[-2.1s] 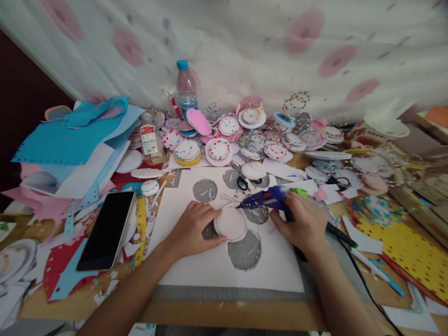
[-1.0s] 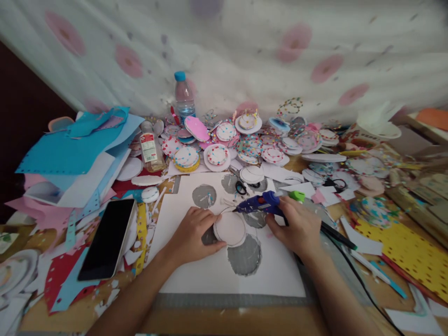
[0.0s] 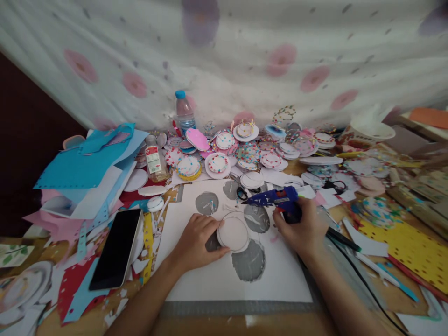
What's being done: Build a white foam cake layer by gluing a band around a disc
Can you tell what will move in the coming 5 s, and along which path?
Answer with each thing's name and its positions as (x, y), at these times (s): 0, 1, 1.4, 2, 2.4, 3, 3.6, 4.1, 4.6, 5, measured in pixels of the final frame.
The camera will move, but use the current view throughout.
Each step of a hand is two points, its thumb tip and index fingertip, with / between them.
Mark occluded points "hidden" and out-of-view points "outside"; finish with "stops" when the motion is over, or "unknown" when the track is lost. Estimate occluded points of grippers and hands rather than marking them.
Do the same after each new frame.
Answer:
blue hot glue gun: (281, 198) (286, 195) (288, 195) (288, 197) (290, 195) (291, 194) (372, 192) (363, 228) (363, 238) (363, 238)
white foam disc with band: (233, 232) (233, 232) (233, 233) (234, 232) (235, 230) (235, 231) (235, 232) (235, 232) (236, 233) (227, 220)
left hand: (227, 249)/(225, 227) (229, 253)/(225, 226) (233, 263)/(224, 223) (229, 251)/(226, 225) (231, 250)/(224, 222) (219, 230)/(224, 222) (225, 232)/(217, 235) (222, 228)/(216, 235) (222, 230)/(217, 234) (218, 225)/(211, 226)
right hand: (278, 208)/(289, 199) (278, 206)/(293, 200) (279, 206)/(294, 199) (279, 206)/(294, 199) (279, 205)/(297, 197) (278, 205)/(298, 197) (342, 207)/(368, 205) (350, 231)/(367, 238) (264, 241)/(261, 232) (256, 222)/(248, 214)

